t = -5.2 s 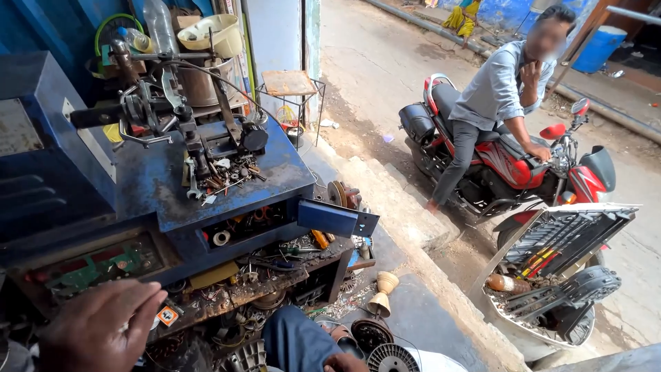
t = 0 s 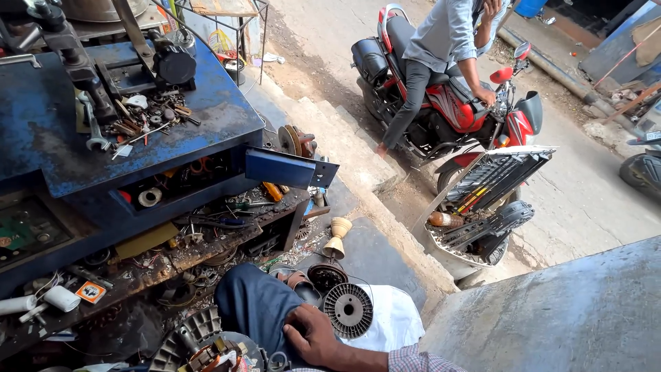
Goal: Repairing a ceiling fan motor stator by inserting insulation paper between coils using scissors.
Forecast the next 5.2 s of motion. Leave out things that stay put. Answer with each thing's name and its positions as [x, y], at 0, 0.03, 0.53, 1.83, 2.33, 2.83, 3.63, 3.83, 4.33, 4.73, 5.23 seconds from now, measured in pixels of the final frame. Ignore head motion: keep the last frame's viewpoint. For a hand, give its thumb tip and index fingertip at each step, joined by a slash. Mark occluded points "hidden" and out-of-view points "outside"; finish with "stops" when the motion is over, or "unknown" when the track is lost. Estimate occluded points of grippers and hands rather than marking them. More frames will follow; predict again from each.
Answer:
copper-wound fan stator: [215, 356] [215, 356] [215, 356] [200, 366] [168, 371] [168, 371] [168, 371] [168, 371] [168, 371] [168, 371] [172, 368]
right hand: [288, 329]/[291, 324] [288, 329]/[291, 324] [287, 318]/[288, 306] [188, 350]/[178, 364] [197, 319]/[196, 314] [165, 331]/[163, 321] [178, 318]/[180, 315] [185, 327]/[187, 323] [199, 306]/[163, 309] [187, 348]/[172, 353] [203, 329]/[208, 330]

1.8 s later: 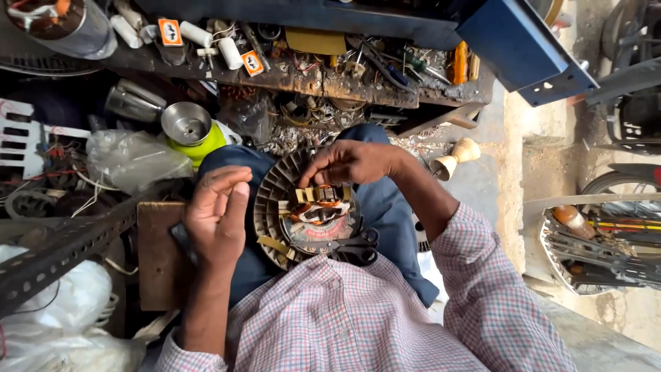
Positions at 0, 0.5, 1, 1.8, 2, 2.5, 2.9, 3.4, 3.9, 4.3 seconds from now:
copper-wound fan stator: [322, 202] [315, 194] [315, 194] [315, 194] [315, 194] [315, 194] [315, 194] [313, 191] [296, 189] [301, 191]
left hand: [249, 184]/[248, 171] [320, 164]/[312, 165] [319, 212]/[309, 211] [332, 211]/[325, 184] [343, 221]/[348, 214] [338, 123]/[337, 121] [328, 120]/[329, 117] [321, 210]/[307, 162] [305, 207]/[280, 165] [300, 208]/[305, 197]
right hand: [318, 180]/[304, 184] [344, 162]/[345, 157] [316, 153]/[317, 143] [338, 153]/[339, 150] [349, 168]/[352, 165] [354, 153]/[331, 134] [322, 180]/[310, 175] [331, 170]/[332, 173] [340, 171]/[328, 159] [314, 214]/[303, 178]

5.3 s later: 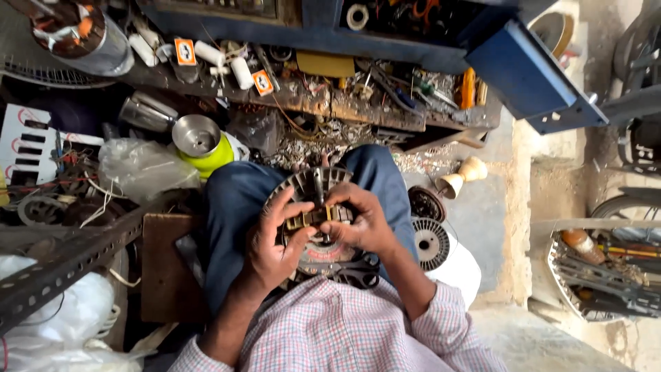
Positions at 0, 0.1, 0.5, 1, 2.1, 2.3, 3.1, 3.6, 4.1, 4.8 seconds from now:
copper-wound fan stator: [318, 217] [321, 219] [333, 218] stops
tan insulation paper sheet: [324, 64] [324, 64] [324, 64] [324, 64] [324, 64] [348, 67] [379, 229] [399, 231] [390, 237] [383, 228]
small insulation paper strip: [291, 265] [291, 265] [291, 265] [291, 265] [291, 265] [291, 265] hidden hidden [349, 252] hidden
left hand: [312, 227]/[287, 189] [313, 227]/[299, 193] [271, 143]/[265, 121] [380, 150]/[367, 139] [282, 205]/[276, 204] [319, 84]/[322, 76] [349, 266]/[339, 262] [298, 266]/[305, 257] [356, 276]/[362, 255] [351, 250]/[347, 234]
right hand: [325, 230]/[330, 208] [326, 231]/[331, 208] [411, 199]/[415, 184] [392, 262]/[396, 241] [375, 270]/[376, 250] [375, 282]/[371, 265] [401, 255]/[392, 231] [411, 237]/[408, 225] [388, 261]/[386, 227] [380, 258]/[389, 218]

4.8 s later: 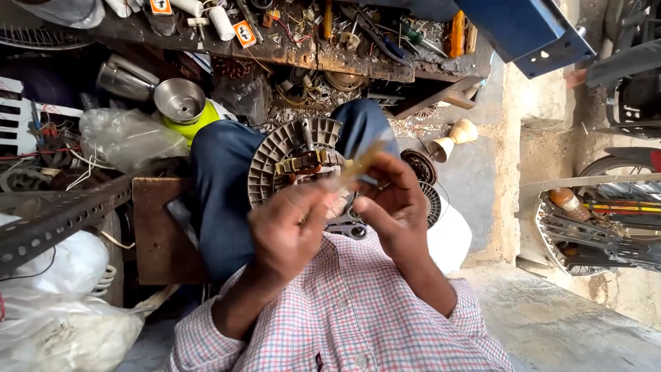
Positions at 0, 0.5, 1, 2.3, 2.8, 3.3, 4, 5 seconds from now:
tan insulation paper sheet: [359, 165] [363, 170] [361, 161] [305, 157] [333, 165] [337, 163] [331, 158] [281, 150]
black-handled scissors: [347, 222] [347, 222] [347, 222] [347, 222] [347, 222] [347, 222] [347, 222] [367, 226]
small insulation paper strip: hidden hidden hidden [315, 177] [325, 188] hidden hidden [305, 179]
left hand: [329, 198]/[325, 181] [312, 185]/[307, 171] [322, 177]/[313, 164] [297, 172]/[301, 166] [310, 184]/[307, 177] [308, 204]/[307, 185] [328, 192]/[323, 167] [287, 180]/[285, 169]
right hand: [360, 205]/[370, 164] [363, 189]/[357, 171] [348, 194]/[345, 180] [341, 253]/[323, 231] [354, 185]/[345, 176] [362, 178]/[352, 175] [353, 187]/[353, 172] [371, 247]/[358, 214]

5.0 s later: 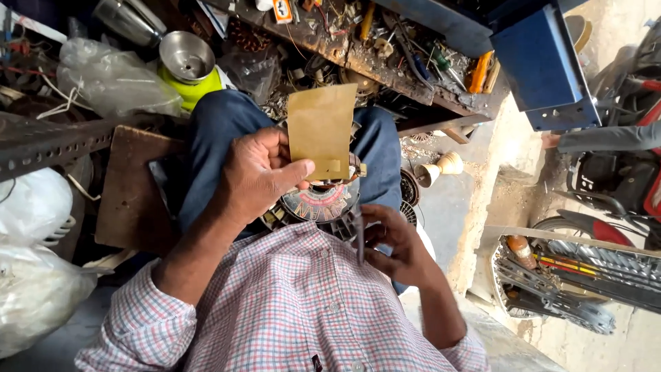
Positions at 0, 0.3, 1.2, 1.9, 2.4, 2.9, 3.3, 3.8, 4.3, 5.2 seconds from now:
tan insulation paper sheet: [320, 131] [326, 128] [328, 128] [328, 143] [332, 148] [332, 153] [328, 144] [346, 198] [364, 198] [374, 167]
black-handled scissors: [358, 229] [353, 223] [347, 211] [348, 213] [347, 211] [346, 209] [361, 247] [411, 185] [418, 189] [345, 228]
small insulation paper strip: [325, 167] [331, 166] [330, 165] [331, 175] [336, 182] [334, 186] [308, 157] [299, 183] [310, 180] [330, 173]
left hand: [308, 163]/[307, 152] [314, 163]/[313, 151] [315, 162]/[314, 149] [316, 170]/[319, 154] [319, 178]/[322, 163] [317, 181]/[322, 162] [299, 162]/[309, 144] [305, 194]/[325, 162] [322, 192]/[320, 177] [331, 176]/[330, 150]
right hand: [363, 250]/[359, 215] [354, 265]/[348, 210] [340, 253]/[338, 203] [342, 253]/[341, 206] [339, 244]/[343, 204] [336, 241]/[340, 201] [363, 277]/[354, 227] [374, 213]/[400, 177] [387, 213]/[403, 181] [341, 275]/[328, 221]

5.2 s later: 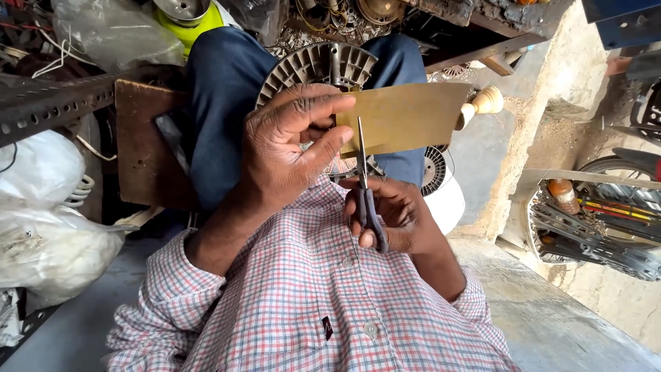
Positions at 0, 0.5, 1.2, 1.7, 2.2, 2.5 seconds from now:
tan insulation paper sheet: [401, 119] [411, 127] [421, 154] [386, 166] [372, 123] [377, 111]
black-handled scissors: [366, 191] [366, 189] [372, 188] [350, 198] [389, 221] [381, 200]
small insulation paper strip: [347, 129] [355, 131] [370, 154] hidden hidden hidden
left hand: [348, 132]/[346, 100] [354, 140]/[357, 108] [366, 160]/[373, 129] [370, 168]/[368, 142] [335, 105]/[337, 104] [346, 109]/[340, 106]
right hand: [362, 243]/[346, 184] [361, 237]/[351, 176] [367, 237]/[354, 180] [349, 243]/[336, 193] [386, 271]/[367, 219] [391, 253]/[363, 204]

